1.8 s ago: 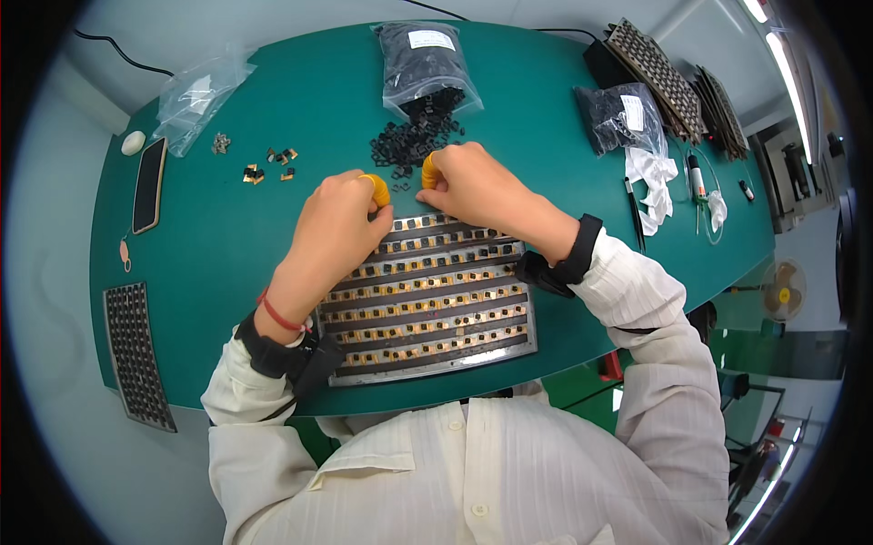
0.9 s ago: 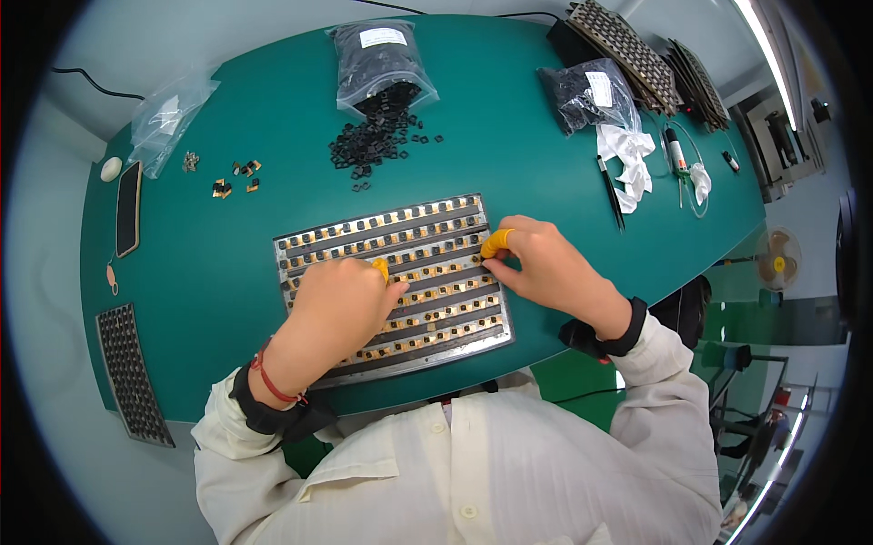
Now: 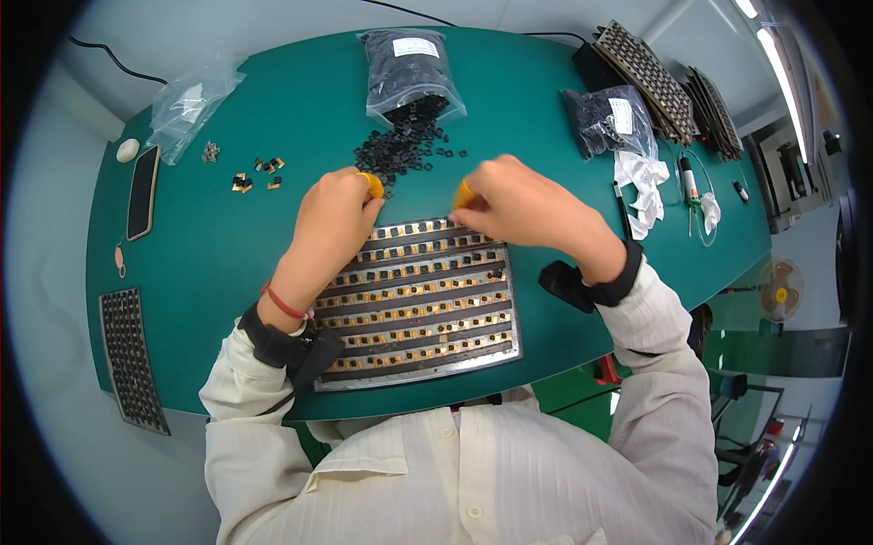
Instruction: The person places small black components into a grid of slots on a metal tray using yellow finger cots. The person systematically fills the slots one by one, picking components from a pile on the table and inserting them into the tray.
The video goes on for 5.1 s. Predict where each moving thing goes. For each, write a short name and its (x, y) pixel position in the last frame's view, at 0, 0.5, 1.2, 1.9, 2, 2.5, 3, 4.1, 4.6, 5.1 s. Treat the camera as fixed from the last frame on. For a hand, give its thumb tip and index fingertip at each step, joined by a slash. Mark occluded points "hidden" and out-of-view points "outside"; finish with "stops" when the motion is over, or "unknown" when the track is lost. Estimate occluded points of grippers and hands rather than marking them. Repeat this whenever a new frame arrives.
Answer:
small black square component: (381, 198) (356, 209) (310, 305) (312, 310) (310, 311) hidden hidden hidden hidden hidden
small black square component: hidden (388, 193) (475, 249) (488, 273) (487, 274) (485, 281) hidden hidden hidden hidden
small black square component: hidden hidden hidden hidden hidden hidden (363, 198) (338, 239) (322, 302) (321, 308)
small black square component: hidden hidden hidden hidden hidden hidden (404, 182) (407, 199) (437, 229) (470, 279)
left hand: (376, 204)/(369, 191) (355, 216)/(344, 207) (306, 310)/(299, 301) (330, 328)/(294, 341) (330, 329)/(293, 342) (366, 200)/(347, 184) (358, 200)/(343, 202) (335, 243)/(328, 233) (318, 306)/(307, 295) (334, 322)/(303, 340)
right hand: (461, 217)/(468, 206) (390, 198)/(398, 185) (484, 254)/(486, 240) (493, 280)/(505, 278) (489, 280)/(505, 282) (480, 295)/(507, 303) (410, 194)/(416, 175) (410, 201)/(418, 192) (447, 231)/(447, 219) (478, 285)/(482, 276)

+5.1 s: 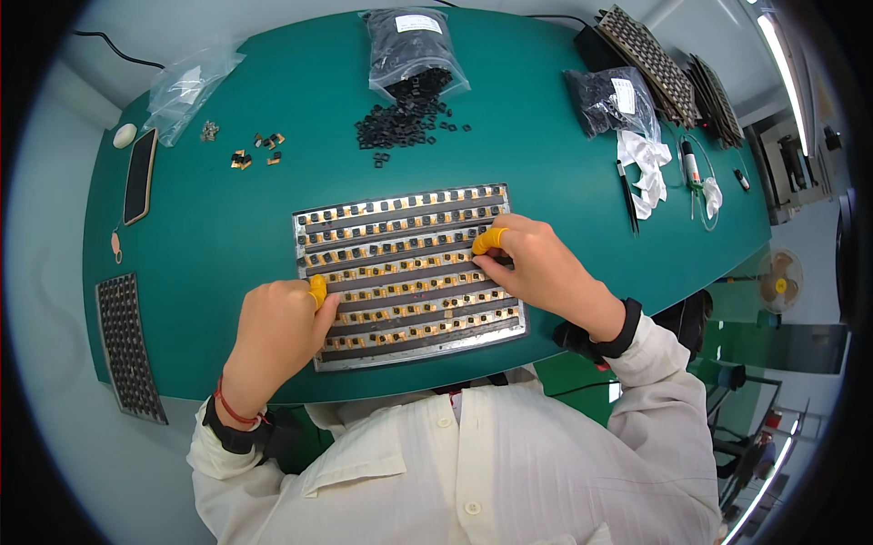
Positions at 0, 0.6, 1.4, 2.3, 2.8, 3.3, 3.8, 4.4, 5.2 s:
small black square component: hidden hidden (360, 180) (333, 228) (338, 280) (334, 279) hidden hidden hidden
small black square component: hidden hidden (399, 175) (403, 173) (451, 235) (458, 259) (458, 257) hidden hidden
small black square component: hidden hidden hidden (379, 158) (379, 158) (379, 158) (379, 158) (379, 158) (347, 198)
left hand: (336, 299)/(303, 318) (374, 167)/(353, 156) (352, 185)/(343, 170) (329, 235)/(323, 228) (340, 289)/(319, 285) (348, 302)/(310, 314) (375, 166)/(370, 148) (340, 188)/(335, 171) (344, 204)/(335, 195)
right hand: (483, 260)/(487, 251) (465, 284)/(493, 280) (406, 179)/(409, 170) (408, 176)/(412, 165) (462, 236)/(469, 228) (461, 277)/(479, 274) (459, 266)/(483, 262) (433, 165)/(440, 151) (432, 170)/(432, 158)

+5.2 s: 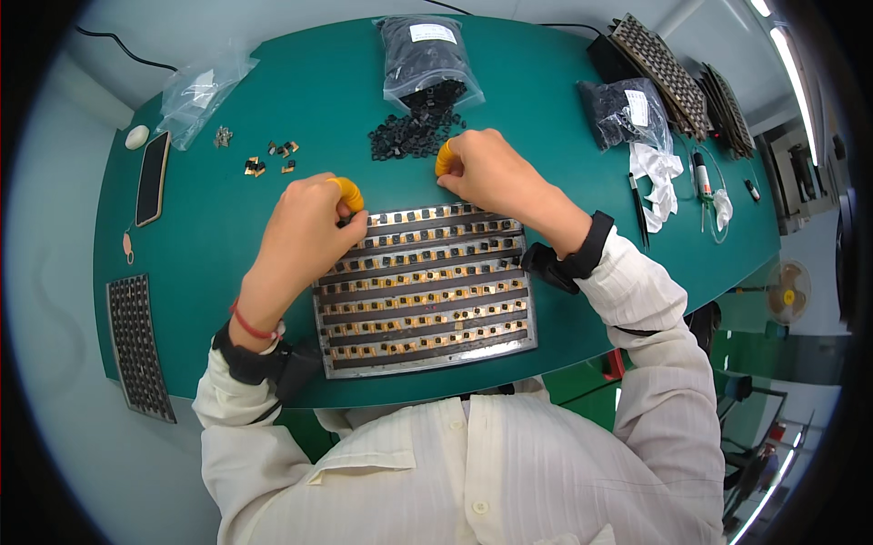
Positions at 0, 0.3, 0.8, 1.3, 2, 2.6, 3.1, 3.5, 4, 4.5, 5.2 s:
small black square component: (362, 210) (358, 283) (358, 286) (360, 286) hidden hidden hidden hidden hidden hidden hidden
small black square component: (439, 178) (439, 184) (460, 267) (456, 275) (457, 273) hidden hidden hidden hidden hidden hidden
small black square component: hidden hidden hidden hidden (377, 159) (384, 174) (380, 180) (381, 179) (379, 271) (375, 283) hidden
small black square component: hidden hidden hidden hidden hidden (446, 154) (434, 182) (434, 181) (436, 178) (446, 273) (444, 273)
left hand: (358, 214)/(349, 205) (358, 290)/(348, 279) (377, 314)/(348, 323) (375, 316)/(345, 327) (381, 166)/(365, 153) (378, 179)/(362, 180) (367, 186)/(364, 164) (375, 182)/(370, 170) (373, 276)/(367, 265) (384, 313)/(358, 319) (392, 191)/(382, 178)
right hand: (445, 181)/(446, 169) (447, 186)/(446, 175) (469, 274)/(473, 263) (450, 299)/(477, 306) (448, 301)/(475, 303) (448, 160)/(454, 147) (443, 174)/(446, 163) (447, 184)/(446, 172) (441, 182)/(443, 169) (456, 280)/(461, 268) (447, 294)/(468, 290)

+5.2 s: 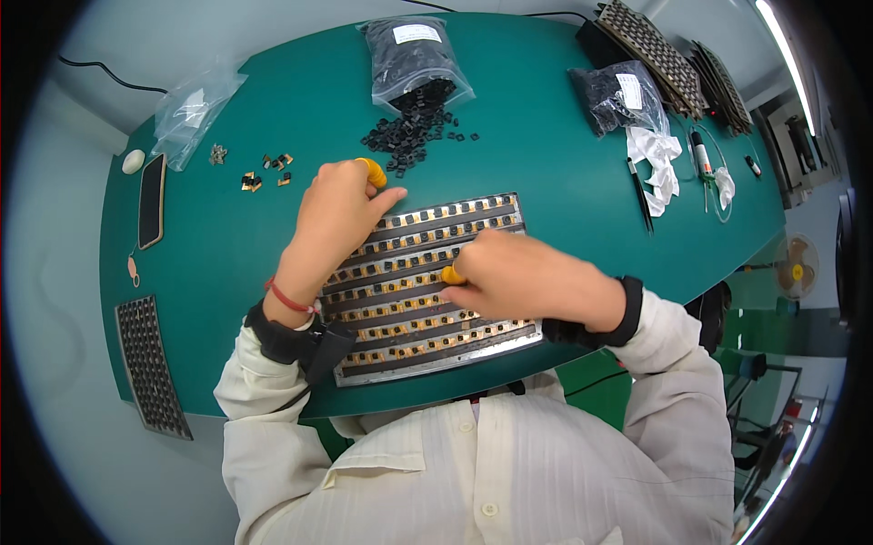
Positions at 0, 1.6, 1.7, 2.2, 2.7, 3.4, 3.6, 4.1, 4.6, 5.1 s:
small black square component: (385, 189) (396, 286) (395, 287) (393, 289) hidden hidden hidden hidden hidden hidden
small black square component: hidden (439, 259) (440, 276) (432, 279) hidden hidden hidden hidden hidden hidden
small black square component: hidden hidden hidden hidden hidden (388, 190) (391, 188) (388, 211) (406, 285) (403, 285)
small black square component: hidden hidden hidden hidden hidden (421, 182) (433, 180) (426, 181) (457, 221) (416, 280)
left hand: (388, 196)/(376, 183) (396, 290)/(382, 285) (397, 294)/(377, 290) (406, 315)/(376, 326) (398, 187)/(375, 178) (371, 189)/(364, 183) (386, 194)/(380, 182) (388, 216)/(377, 212) (408, 292)/(390, 289) (411, 310)/(385, 321)
right hand: (450, 294)/(471, 289) (448, 260)/(450, 245) (448, 277)/(452, 265) (432, 306)/(457, 301) (435, 261)/(449, 250) (426, 184)/(432, 171) (438, 168)/(438, 158) (432, 183)/(434, 171) (463, 223)/(466, 212) (422, 289)/(438, 279)

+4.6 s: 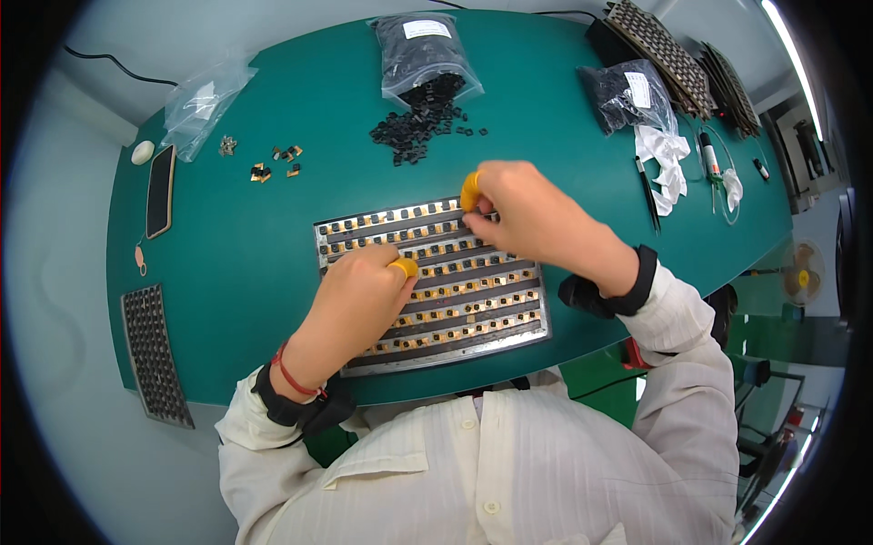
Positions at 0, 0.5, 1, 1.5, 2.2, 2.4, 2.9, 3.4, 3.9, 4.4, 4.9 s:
small black square component: (465, 214) (423, 272) (424, 277) hidden hidden hidden hidden hidden hidden hidden hidden
small black square component: hidden hidden hidden (388, 181) (394, 181) (388, 182) (384, 182) (375, 186) (330, 302) (331, 308) (333, 310)
small black square component: hidden hidden hidden (426, 163) (416, 171) (422, 186) (427, 187) (424, 186) (458, 196) (539, 271) (523, 275)
left hand: (415, 284)/(397, 281) (418, 302)/(391, 312) (399, 175)/(382, 165) (376, 176)/(363, 176) (392, 184)/(378, 177) (377, 183)/(374, 173) (381, 186)/(372, 181) (372, 193)/(363, 187) (328, 307)/(321, 296) (344, 329)/(323, 333) (340, 324)/(310, 337)
right hand: (472, 217)/(475, 206) (429, 281)/(445, 272) (430, 312)/(446, 308) (428, 169)/(437, 155) (420, 180)/(426, 164) (427, 189)/(433, 175) (448, 172)/(444, 161) (430, 188)/(429, 174) (468, 199)/(469, 186) (547, 280)/(551, 266) (522, 295)/(542, 295)

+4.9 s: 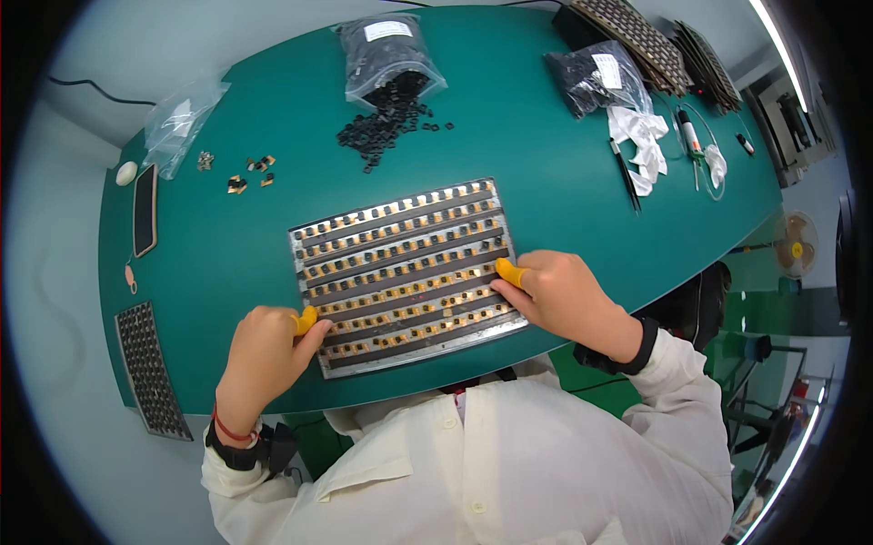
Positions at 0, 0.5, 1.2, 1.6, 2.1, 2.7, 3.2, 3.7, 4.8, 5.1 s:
small black square component: hidden hidden (324, 201) (323, 204) (332, 307) (324, 311) hidden hidden hidden hidden
small black square component: hidden hidden (378, 165) (383, 170) (464, 219) (489, 268) (486, 271) hidden hidden hidden
small black square component: hidden hidden hidden hidden hidden hidden hidden (357, 180) (343, 306) (337, 307)
small black square component: hidden hidden hidden hidden hidden hidden hidden hidden (424, 208) (482, 272)
left hand: (321, 327)/(293, 342) (363, 178)/(352, 164) (321, 205)/(315, 199) (319, 212)/(313, 205) (329, 314)/(323, 302) (341, 336)/(304, 358) (320, 213)/(313, 192) (353, 184)/(345, 176) (341, 313)/(332, 304) (350, 331)/(324, 341)
right hand: (500, 286)/(521, 284) (500, 287)/(525, 288) (386, 166)/(387, 155) (389, 171)/(389, 159) (475, 225)/(474, 210) (498, 273)/(509, 268) (483, 291)/(510, 296) (439, 180)/(437, 169) (434, 209)/(440, 202) (492, 276)/(499, 268)

